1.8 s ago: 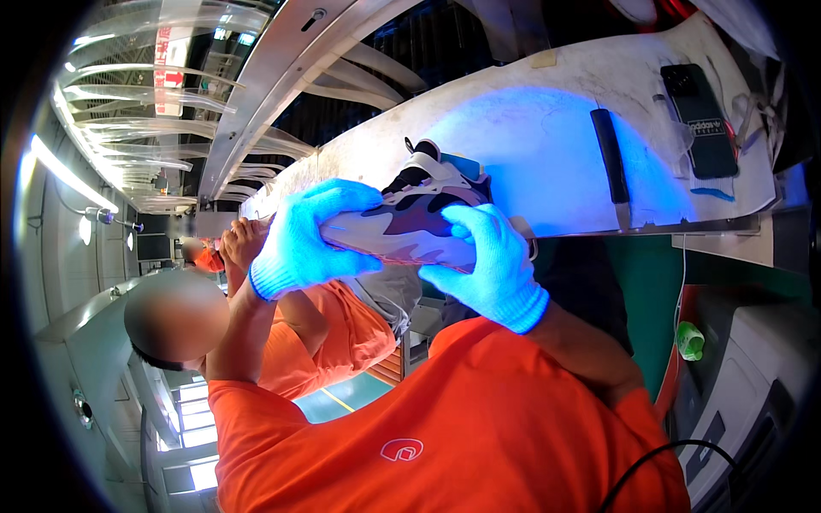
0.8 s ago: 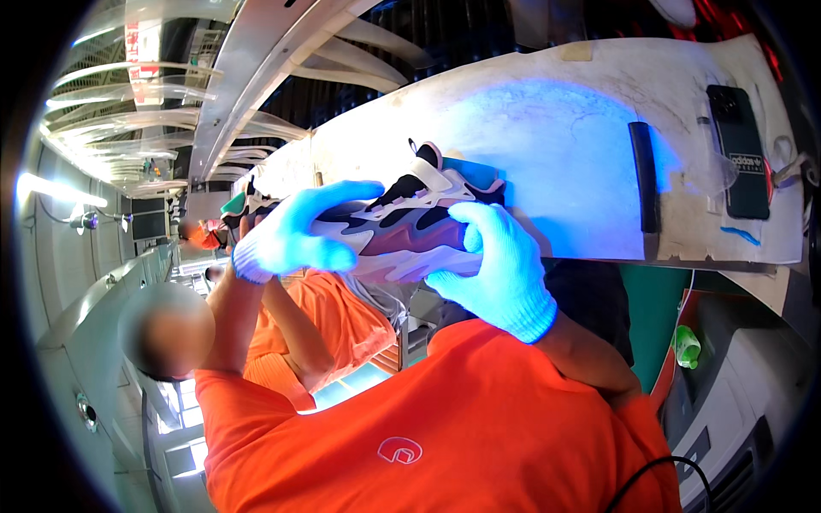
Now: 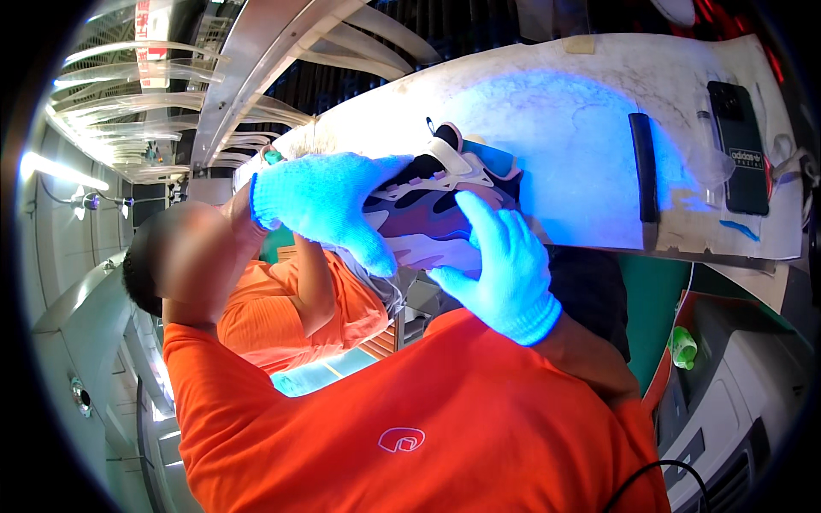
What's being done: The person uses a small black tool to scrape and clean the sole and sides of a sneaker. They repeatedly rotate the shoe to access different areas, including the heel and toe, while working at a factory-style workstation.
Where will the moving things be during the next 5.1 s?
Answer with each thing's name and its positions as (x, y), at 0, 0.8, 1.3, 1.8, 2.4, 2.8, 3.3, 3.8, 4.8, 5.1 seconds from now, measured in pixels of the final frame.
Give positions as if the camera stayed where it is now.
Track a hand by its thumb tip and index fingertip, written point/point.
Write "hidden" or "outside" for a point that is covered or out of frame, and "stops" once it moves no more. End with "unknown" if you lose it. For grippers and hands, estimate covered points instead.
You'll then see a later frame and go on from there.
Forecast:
pink, grey and white sneaker: (426, 215) (429, 212) (430, 211) (435, 208) (413, 230) (532, 210) (541, 272) (396, 285) (489, 284) (492, 284)
left hand: (384, 272)/(418, 182) (418, 254)/(432, 187) (422, 251)/(418, 187) (437, 252)/(422, 188) (414, 238)/(423, 185) (450, 317)/(466, 242) (534, 323)/(517, 285) (409, 365)/(388, 332) (505, 410)/(484, 378) (510, 406)/(504, 377)
right hand: (441, 269)/(457, 203) (431, 264)/(457, 204) (431, 262)/(452, 208) (429, 256)/(451, 191) (444, 267)/(471, 190) (519, 280)/(559, 208) (492, 387)/(570, 257) (356, 362)/(372, 302) (477, 428)/(517, 356) (495, 433)/(529, 369)

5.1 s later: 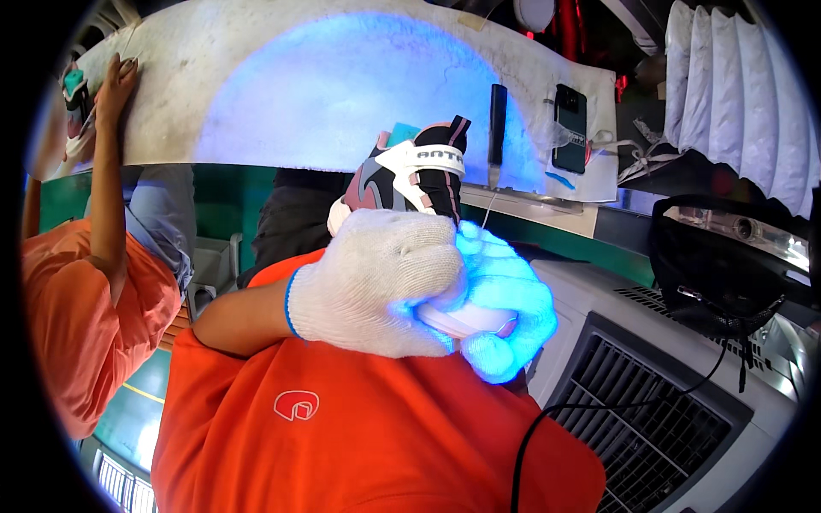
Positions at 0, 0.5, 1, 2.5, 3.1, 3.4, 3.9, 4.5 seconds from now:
pink, grey and white sneaker: (413, 199) (383, 186) (397, 214) (404, 147) (397, 96) (386, 90) (368, 125) (430, 89)
left hand: (446, 323)/(444, 292) (439, 333)/(453, 272) (402, 310)/(378, 265) (378, 183)/(412, 124) (375, 180)/(408, 125) (388, 170)/(416, 123) (317, 106)/(335, 47) (399, 140)/(416, 51)
right hand: (473, 343)/(474, 274) (427, 334)/(446, 299) (429, 320)/(464, 272) (407, 206)/(437, 148) (399, 215)/(404, 161) (399, 230)/(409, 145) (476, 100)/(452, 101) (468, 89)/(463, 62)

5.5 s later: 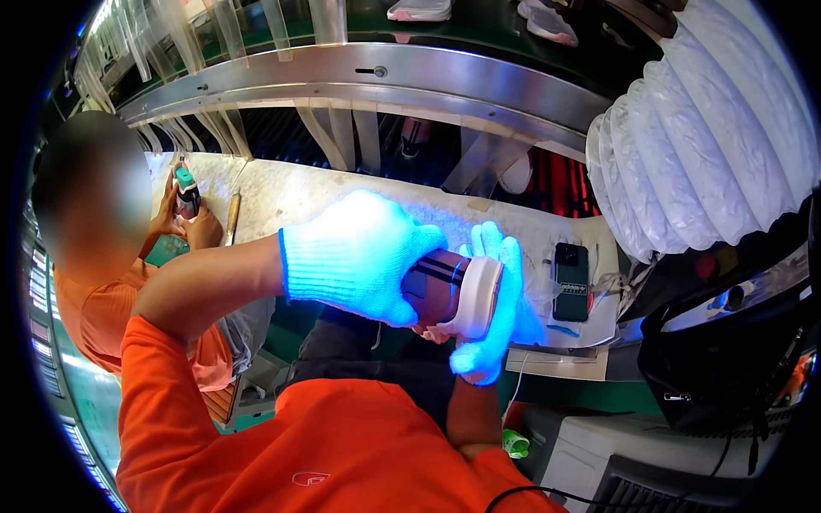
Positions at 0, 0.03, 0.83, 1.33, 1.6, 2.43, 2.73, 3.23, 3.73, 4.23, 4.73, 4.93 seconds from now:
pink, grey and white sneaker: (446, 290) (448, 291) (471, 302) (488, 312) (488, 331) (455, 334) (457, 332) (410, 321) (349, 297) (336, 282) stops
black-handled scraper knife: (485, 277) (485, 277) (485, 277) (485, 277) (485, 277) (485, 277) (485, 277) (485, 277) (473, 269) (396, 259) (382, 285) (385, 284)
left hand: (405, 314)/(425, 250) (405, 314)/(426, 251) (440, 328)/(459, 267) (439, 332)/(455, 283) (449, 358)/(468, 307) (430, 398)/(447, 371) (437, 399)/(454, 372) (376, 371)/(401, 268) (318, 344)/(327, 240) (319, 337)/(334, 229) (329, 331)/(342, 230) (334, 336)/(338, 237)
right hand: (467, 371)/(510, 239) (465, 365)/(506, 240) (509, 358)/(526, 244) (519, 316)/(533, 264) (524, 338)/(525, 291) (519, 369)/(508, 332) (520, 366)/(506, 333) (409, 389)/(471, 322) (466, 278)/(497, 255) (442, 207)/(422, 228) (447, 223)/(419, 255) (452, 228)/(423, 257)

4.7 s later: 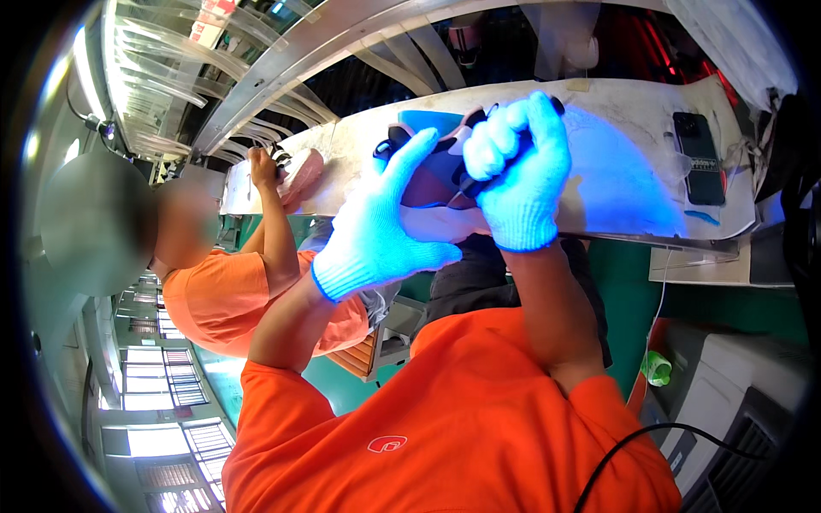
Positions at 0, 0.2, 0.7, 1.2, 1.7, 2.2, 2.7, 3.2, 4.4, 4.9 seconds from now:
pink, grey and white sneaker: (436, 182) (439, 188) (433, 193) (440, 189) (436, 188) (438, 186) (435, 190) (462, 176) (499, 147) (487, 182)
black-handled scraper knife: (485, 177) (489, 177) (469, 178) (483, 183) (475, 176) (466, 171) (439, 110) (568, 149) hidden (558, 150)
left hand: (445, 248)/(432, 134) (451, 252)/(430, 144) (445, 253)/(425, 151) (435, 243)/(410, 155) (431, 234)/(407, 159) (435, 218)/(416, 163) (423, 209)/(414, 164) (434, 165)/(431, 142) (452, 191)/(427, 117) (464, 225)/(455, 131)
right hand: (540, 95)/(520, 135) (549, 100)/(526, 138) (535, 90)/(520, 140) (515, 102)/(516, 144) (496, 106)/(498, 143) (499, 102)/(493, 134) (422, 119)/(433, 128) (555, 120)/(562, 127) (562, 108)/(547, 105) (529, 145)/(542, 146)

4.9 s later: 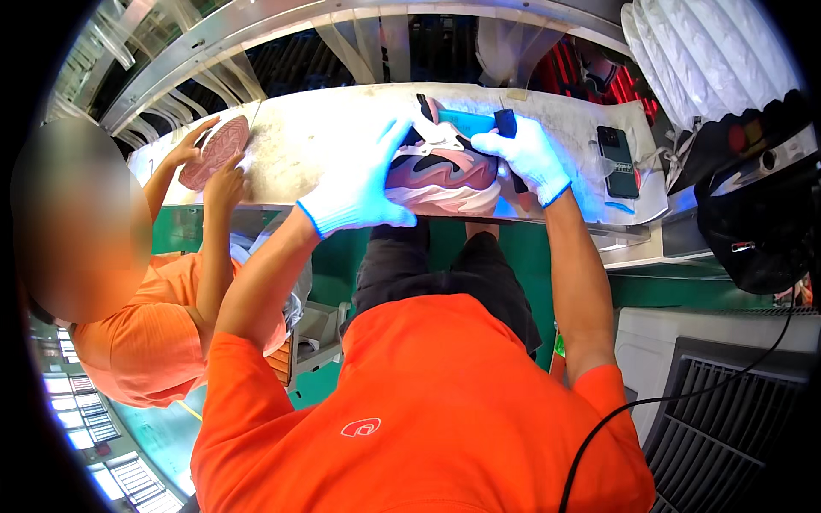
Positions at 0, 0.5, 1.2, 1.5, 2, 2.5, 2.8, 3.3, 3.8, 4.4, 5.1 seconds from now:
pink, grey and white sneaker: (434, 169) (453, 160) (454, 158) (453, 157) (453, 158) (434, 173) (434, 174) (444, 159) (439, 184) (437, 183) (434, 165)
black-handled scraper knife: (509, 144) (499, 135) (498, 148) (506, 155) (498, 149) (499, 177) (503, 185) (528, 212) (503, 213) (493, 214) (528, 157)
left hand: (407, 210)/(411, 118) (447, 199)/(455, 111) (455, 201)/(456, 117) (462, 202)/(455, 119) (455, 203)/(450, 126) (443, 208)/(425, 123) (444, 204)/(416, 131) (454, 190)/(423, 114) (453, 209)/(429, 129) (464, 212)/(421, 135) (455, 198)/(413, 125)
right hand: (478, 139)/(486, 141) (521, 72)/(508, 80) (542, 90)/(521, 112) (560, 108)/(534, 119) (526, 90)/(520, 100) (455, 211)/(508, 128) (458, 207)/(504, 136) (544, 160)/(535, 175) (506, 151)/(499, 160) (516, 157)/(505, 165) (507, 141)/(510, 138)

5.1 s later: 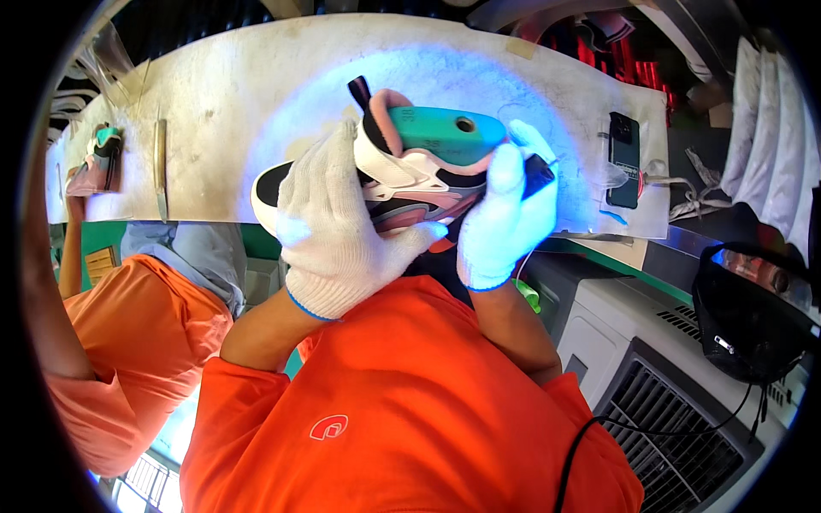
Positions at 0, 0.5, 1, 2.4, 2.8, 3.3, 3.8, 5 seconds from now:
pink, grey and white sneaker: (391, 173) (400, 150) (403, 158) (364, 243) (374, 231) (387, 236) (397, 193) (398, 206)
black-handled scraper knife: (536, 172) (516, 167) (483, 161) (491, 167) (462, 138) (434, 154) (495, 165) (410, 129)
left hand: (420, 214)/(359, 115) (438, 196)/(382, 105) (431, 205)/(369, 87) (339, 264)/(330, 250) (363, 264)/(347, 236) (377, 256)/(366, 224) (368, 219)/(374, 197) (375, 222)/(387, 200)
right hand: (512, 144)/(512, 128) (602, 118)/(563, 128) (569, 95)/(531, 109) (467, 157)/(456, 169) (437, 147)/(431, 163) (415, 167)/(429, 176) (470, 124)/(444, 121) (383, 146)/(393, 132)

